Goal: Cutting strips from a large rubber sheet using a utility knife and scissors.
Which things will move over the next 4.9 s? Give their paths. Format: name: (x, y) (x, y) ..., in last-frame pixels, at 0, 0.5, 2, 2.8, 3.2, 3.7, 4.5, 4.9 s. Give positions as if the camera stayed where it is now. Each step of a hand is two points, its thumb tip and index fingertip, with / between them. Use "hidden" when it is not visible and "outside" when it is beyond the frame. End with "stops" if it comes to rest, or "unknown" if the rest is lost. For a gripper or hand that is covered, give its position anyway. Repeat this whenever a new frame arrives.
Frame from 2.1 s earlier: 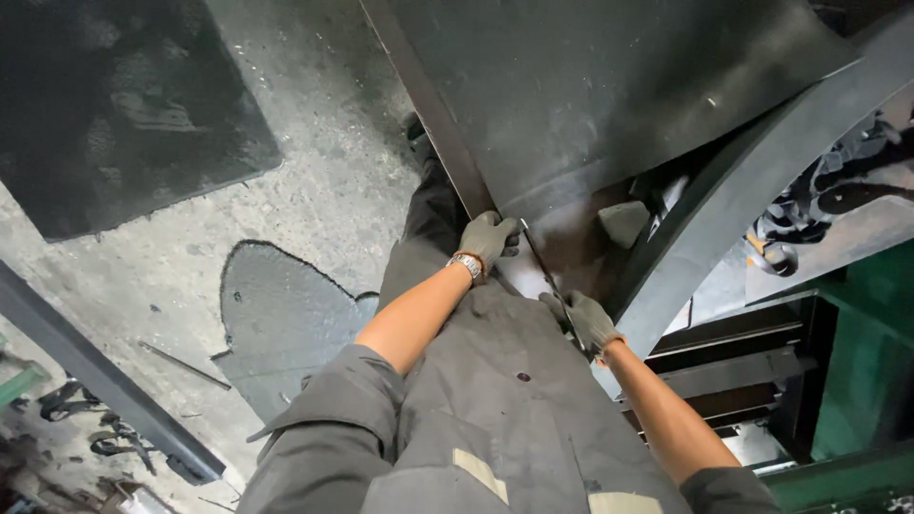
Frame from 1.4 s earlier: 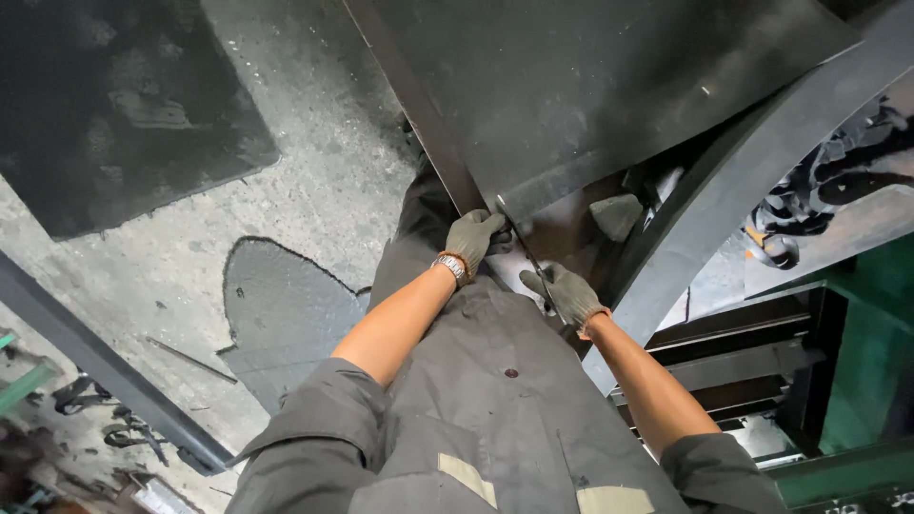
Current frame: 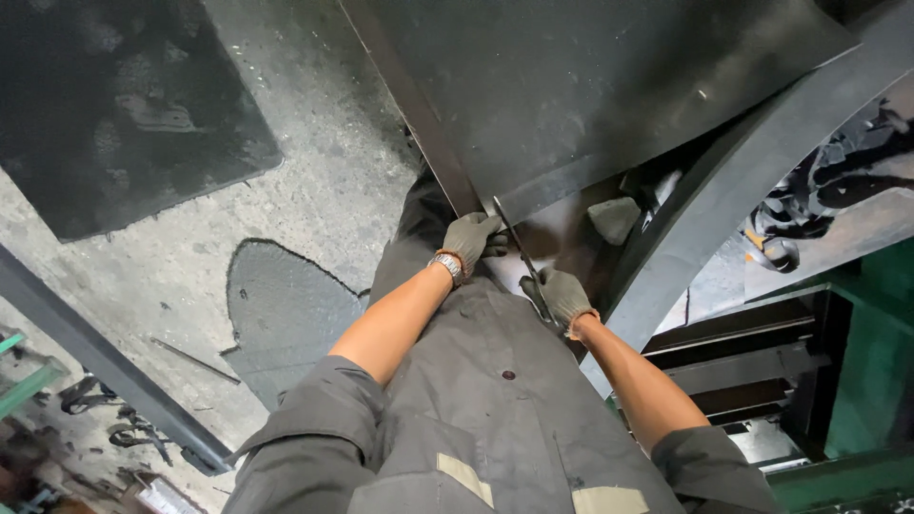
large metal scissors: (527, 263) (527, 267) (506, 224) (502, 214) (502, 221) (496, 190) (503, 205) (495, 175)
long narrow rubber strip: hidden hidden (493, 224) (492, 212) (491, 218) (494, 219) (495, 219) (494, 202)
left hand: (497, 217)/(502, 225) (491, 207)/(495, 215) (484, 195)/(487, 197) (472, 165)/(466, 168) (469, 164)/(471, 170) (478, 170)/(479, 175) (469, 159)/(473, 168) (482, 159)/(481, 176)
right hand: (524, 284)/(540, 294) (516, 284)/(537, 292) (499, 245)/(515, 259) (505, 231)/(515, 236) (507, 236)/(513, 243) (499, 204)/(510, 209) (506, 222)/(521, 229) (502, 195)/(513, 205)

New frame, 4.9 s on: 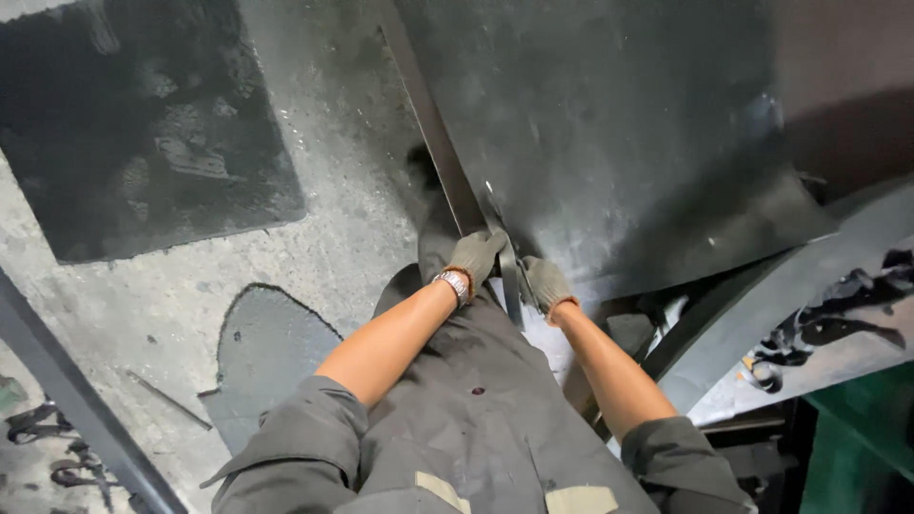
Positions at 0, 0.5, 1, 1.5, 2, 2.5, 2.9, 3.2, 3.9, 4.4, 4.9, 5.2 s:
large metal scissors: (510, 247) (508, 250) (500, 236) (495, 226) (494, 224) (487, 197) (490, 208) (490, 211) (481, 181) (487, 184) (486, 172) (490, 177)
long narrow rubber strip: (508, 274) (500, 264) (494, 254) (487, 246) (490, 244) (494, 243) (492, 248) (490, 249) (491, 238) (483, 233) (495, 232) (492, 218)
left hand: (504, 234)/(499, 247) (484, 207)/(479, 210) (482, 214)/(486, 217) (471, 180)/(469, 188) (467, 177)/(465, 183) (473, 180)/(475, 188) (463, 153)/(459, 165) (463, 157)/(457, 169) (466, 156)/(465, 170) (456, 124)/(453, 134) (469, 145)/(467, 155) (466, 115)/(456, 125)
right hand: (515, 266)/(523, 276) (512, 268)/(521, 274) (500, 254)/(513, 269) (496, 244)/(509, 253) (498, 243)/(509, 253) (489, 220)/(500, 228) (490, 225)/(502, 235) (491, 226)/(502, 234) (487, 201)/(495, 211) (488, 203)/(500, 214) (488, 195)/(500, 206) (490, 194)/(503, 206)

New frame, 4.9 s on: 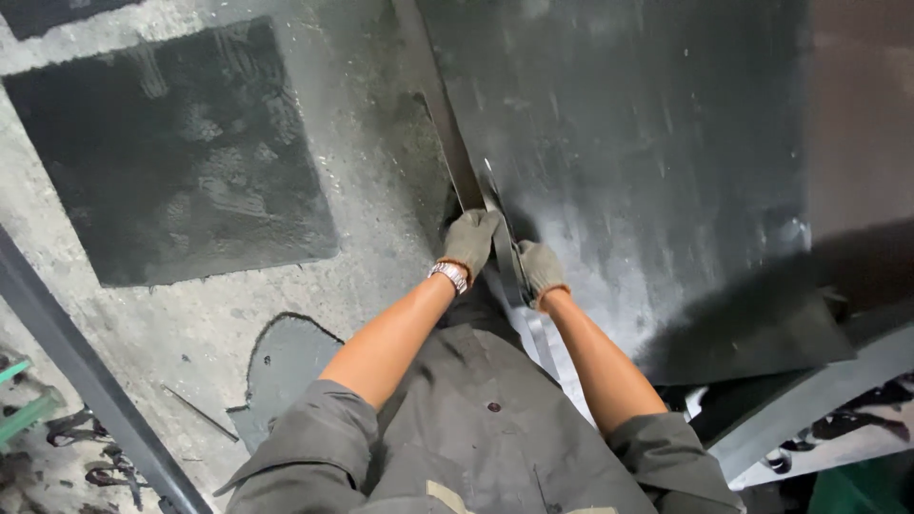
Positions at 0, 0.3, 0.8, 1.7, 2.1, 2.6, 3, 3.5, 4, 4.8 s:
large metal scissors: (506, 226) (509, 230) (517, 235) (510, 234) (508, 228) (505, 202) (506, 204) (509, 202) (510, 180) (519, 175)
long narrow rubber strip: (516, 293) (514, 282) (513, 272) (508, 265) (505, 260) (509, 269) (511, 268) (515, 267) (513, 258) (522, 249)
left hand: (493, 210)/(489, 214) (492, 185)/(480, 190) (496, 192)/(475, 187) (487, 174)/(478, 179) (486, 176)/(475, 181) (493, 180)/(487, 187) (485, 151)/(479, 160) (485, 150)/(481, 158) (496, 137)/(487, 147) (505, 156)/(498, 166)
right hand: (508, 249)/(518, 257) (509, 249)/(522, 257) (516, 251)/(526, 257) (512, 248)/(521, 258) (512, 249)/(523, 258) (504, 223)/(515, 235) (503, 221)/(516, 233) (504, 218)/(519, 229) (507, 198)/(517, 207) (519, 207)/(528, 215)

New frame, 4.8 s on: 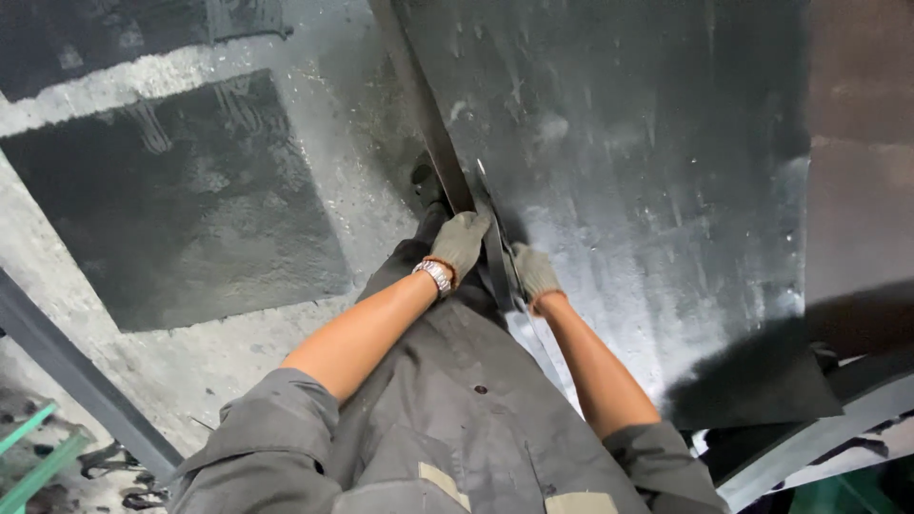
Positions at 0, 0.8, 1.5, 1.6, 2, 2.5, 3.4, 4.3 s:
large metal scissors: (500, 226) (506, 237) (497, 210) (497, 210) (497, 210) (493, 178) (494, 214) (486, 202)
long narrow rubber strip: (506, 300) (510, 301) (501, 297) (502, 297) (503, 291) (499, 281) stops
left hand: (484, 215)/(479, 222) (485, 194)/(476, 201) (487, 193)/(477, 208) (480, 176)/(473, 187) (474, 166)/(468, 172) (480, 171)/(476, 180) (464, 160)/(460, 168) (464, 161)/(460, 171)
right hand: (502, 257)/(512, 262) (499, 261)/(515, 270) (496, 234)/(508, 243) (497, 236)/(509, 245) (495, 234)/(508, 241) (495, 207)/(506, 217) (495, 235)/(506, 242) (489, 222)/(497, 228)

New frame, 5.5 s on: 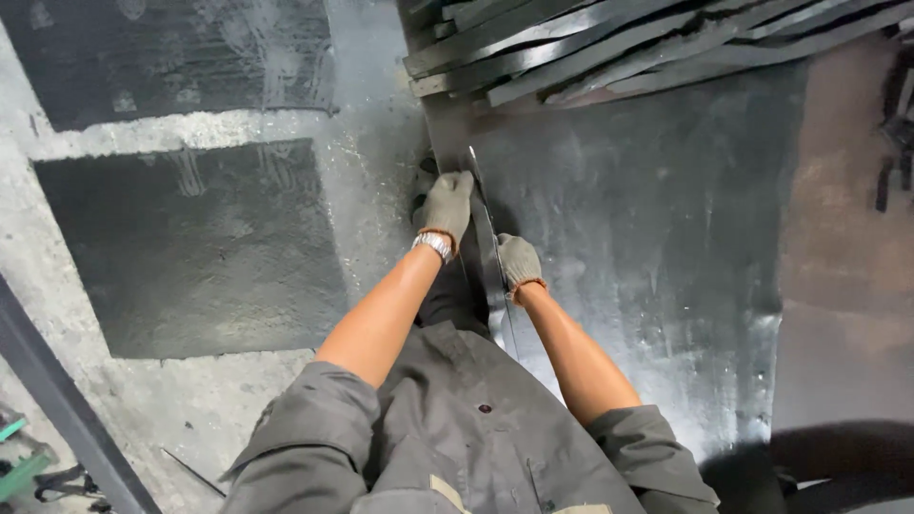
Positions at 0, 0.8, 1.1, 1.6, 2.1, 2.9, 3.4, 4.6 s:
large metal scissors: (487, 214) (489, 215) (489, 200) (565, 221) hidden hidden (556, 266) (367, 320)
long narrow rubber strip: (496, 307) (498, 306) (499, 298) (513, 270) (543, 266) outside (562, 144) hidden
left hand: (472, 179)/(468, 184) (469, 163)/(467, 169) (473, 172)/(471, 176) (504, 164)/(501, 168) (612, 123)/(604, 112) (535, 196)/(527, 198) (509, 133)/(497, 137) (366, 233)/(335, 231)
right hand: (488, 237)/(496, 245) (489, 234)/(498, 244) (488, 222)/(497, 233) (549, 249)/(569, 254) (554, 204)/(556, 166) outside (612, 165)/(625, 177) (330, 287)/(338, 277)

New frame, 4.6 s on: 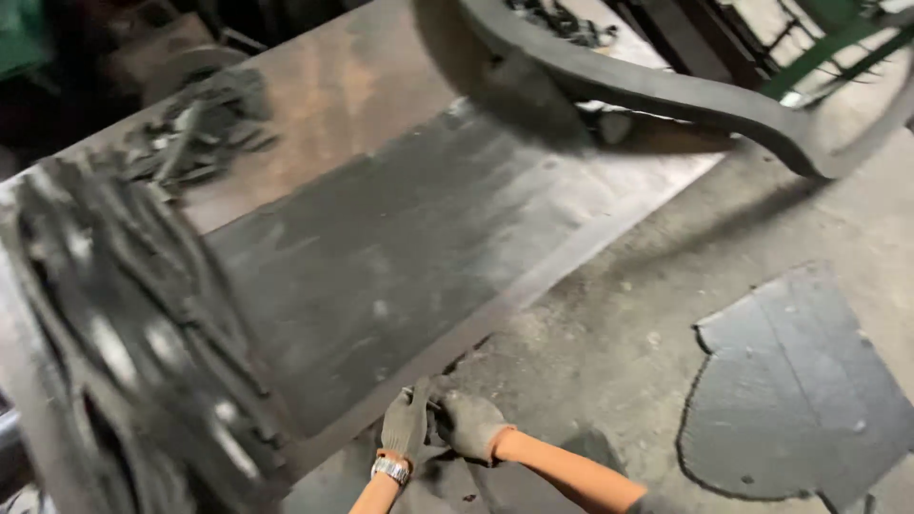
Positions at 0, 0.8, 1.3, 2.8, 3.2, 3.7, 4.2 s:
large metal scissors: (436, 410) (640, 322) (754, 224) (754, 150) (762, 133) (810, 130) (808, 132)
large black rubber sheet: (407, 250) (407, 250) (492, 237) (522, 158) (535, 146) (557, 140) (592, 139)
left hand: (420, 383)/(426, 405) (562, 270)/(574, 281) (604, 250)/(617, 259) (585, 228)/(589, 230) (587, 227)/(587, 231) (599, 222)/(602, 226) (684, 190)/(682, 201)
right hand: (439, 425)/(442, 414) (615, 342)/(631, 356) (758, 255)/(778, 253) (783, 154)/(791, 131) (802, 138)/(807, 113) (841, 118)/(841, 104) (854, 115)/(851, 104)

